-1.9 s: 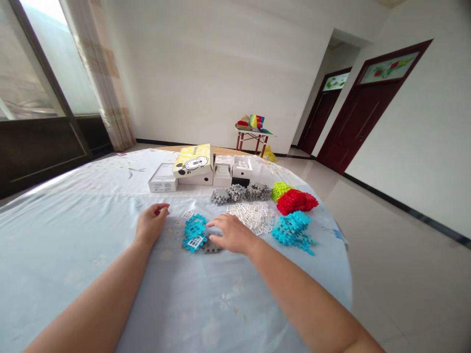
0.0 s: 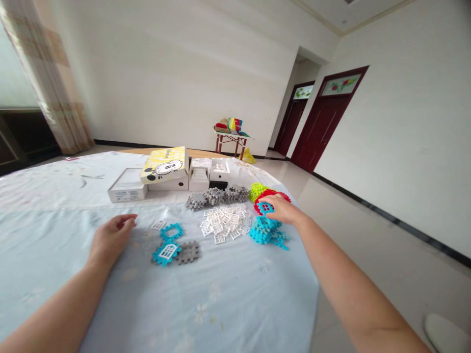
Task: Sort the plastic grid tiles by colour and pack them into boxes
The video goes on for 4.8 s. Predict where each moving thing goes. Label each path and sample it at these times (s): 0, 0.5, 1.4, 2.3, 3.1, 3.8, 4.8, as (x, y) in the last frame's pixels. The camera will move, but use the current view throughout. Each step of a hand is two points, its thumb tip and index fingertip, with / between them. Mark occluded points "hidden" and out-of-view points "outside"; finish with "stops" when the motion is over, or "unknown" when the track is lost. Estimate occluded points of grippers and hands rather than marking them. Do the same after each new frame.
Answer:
blue grid tile: (266, 208) (273, 215) hidden hidden hidden hidden hidden
blue grid tile: (166, 254) (166, 254) (165, 255) (175, 230) (194, 200) (262, 202) hidden
left hand: (135, 220)/(137, 217) (136, 219)/(138, 217) (134, 221)/(138, 218) (134, 221)/(138, 218) (134, 221)/(138, 218) (136, 221)/(139, 218) (164, 223)/(164, 223)
right hand: (268, 215)/(258, 202) (278, 219)/(263, 208) (167, 266)/(162, 256) (187, 221)/(184, 222) (201, 196)/(205, 196) (264, 194)/(259, 194) (190, 267)/(184, 248)

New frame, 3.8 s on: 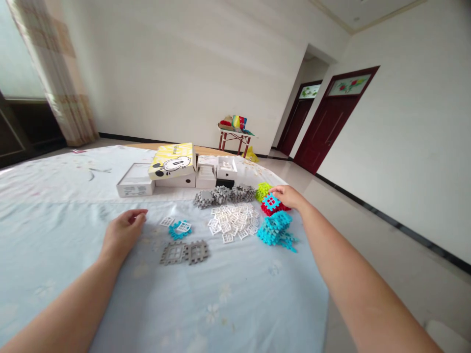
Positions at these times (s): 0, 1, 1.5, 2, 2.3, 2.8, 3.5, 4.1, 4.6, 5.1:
grey grid tile: (197, 252) (197, 252) (197, 252) (198, 249) (196, 210) (204, 192) hidden hidden hidden hidden
grey open frame tile: (173, 254) (173, 254) (173, 254) (173, 254) (173, 254) (173, 254) (173, 254) (172, 253) (152, 247) (150, 243)
left hand: (146, 216)/(148, 214) (173, 220)/(173, 220) (189, 233)/(189, 228) (192, 262)/(198, 241) (197, 216)/(198, 205) (205, 197)/(204, 186) (178, 213)/(173, 210) (174, 264)/(175, 251) (153, 240)/(150, 241) (149, 254)/(148, 241)
right hand: (273, 195)/(268, 194) (200, 265)/(193, 246) (197, 268)/(194, 241) (203, 268)/(200, 239) (204, 263)/(204, 227) (204, 258)/(200, 242) (205, 256)/(199, 245) (208, 257)/(201, 247) (213, 253)/(206, 245) (210, 259)/(204, 256)

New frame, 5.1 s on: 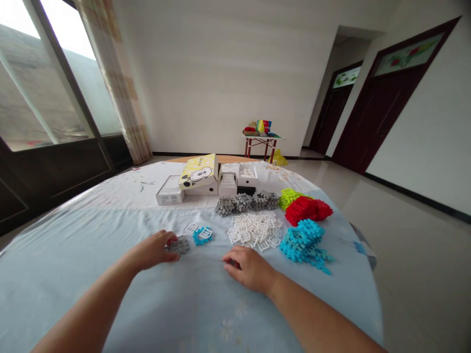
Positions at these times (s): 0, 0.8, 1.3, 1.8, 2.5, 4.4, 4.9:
blue open frame tile: (202, 235) (202, 235) (202, 235) (202, 235) (197, 234) (293, 221) (306, 220)
grey open frame tile: (179, 246) (226, 197) hidden hidden hidden hidden hidden
left hand: (177, 256)/(178, 244) (226, 202)/(225, 191) (209, 198)/(207, 191) (182, 226)/(184, 225) (180, 226)/(184, 225) unknown
right hand: (227, 268)/(221, 264) (228, 264)/(224, 263) (228, 264)/(223, 262) (226, 260)/(220, 259) (198, 229)/(198, 232) (289, 227)/(294, 210) (302, 225)/(307, 210)

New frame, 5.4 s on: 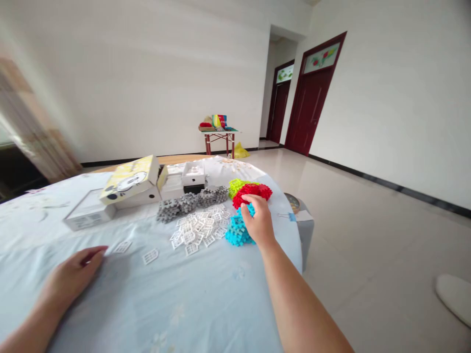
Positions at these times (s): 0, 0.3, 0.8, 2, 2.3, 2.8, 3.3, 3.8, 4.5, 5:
white window grid piece: (151, 256) (151, 256) (151, 256) (151, 256) (154, 258) (150, 257) (182, 221) hidden hidden hidden
left hand: (107, 251)/(110, 250) (122, 252)/(123, 247) (126, 249)/(122, 248) (152, 244)/(154, 243) (153, 256)/(153, 255) (152, 257)/(140, 264) (182, 218)/(181, 216) (144, 266)/(149, 263) (146, 269)/(151, 272) (144, 272)/(150, 273)
right hand: (244, 206)/(242, 198) (199, 246)/(192, 242) (179, 279)/(174, 277) (179, 278)/(175, 276) (180, 279)/(176, 277) (180, 280)/(176, 276) (182, 279)/(177, 274) (177, 279)/(173, 277) (184, 272)/(176, 277) (182, 278)/(177, 283)

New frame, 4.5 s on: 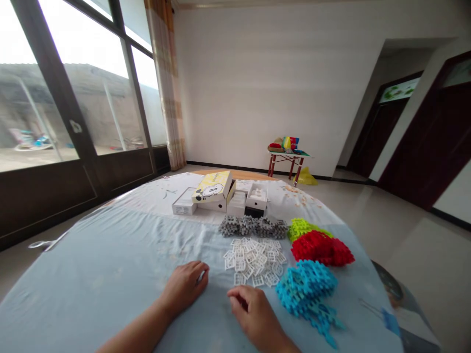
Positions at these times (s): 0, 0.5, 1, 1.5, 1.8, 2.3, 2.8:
left hand: (206, 272)/(208, 276) (204, 273)/(207, 276) (211, 292)/(214, 293) (213, 301)/(220, 306) (215, 298)/(222, 303) (215, 297)/(220, 302) (216, 297)/(217, 302)
right hand: (233, 299)/(226, 298) (230, 304)/(224, 305) (230, 302)/(228, 305) (237, 294)/(234, 296) (238, 291)/(236, 293) (238, 291)/(237, 293) (235, 294)/(235, 297)

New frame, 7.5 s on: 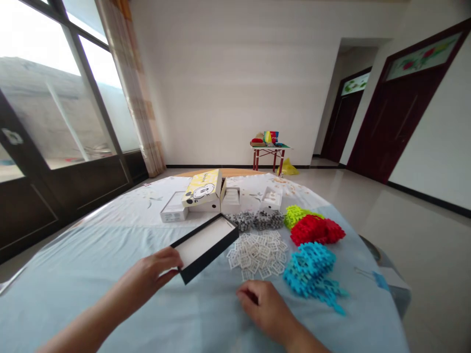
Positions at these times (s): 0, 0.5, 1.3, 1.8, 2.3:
shallow black box: (205, 246) (202, 267) (203, 284) stops
left hand: (177, 270)/(183, 273) (175, 249)/(176, 251) (178, 248)/(176, 261) (187, 263)/(189, 260) (193, 262)/(188, 262)
right hand: (241, 295)/(238, 304) (241, 298)/(238, 305) (207, 287)/(214, 257) (221, 282)/(220, 273) (224, 279)/(218, 269)

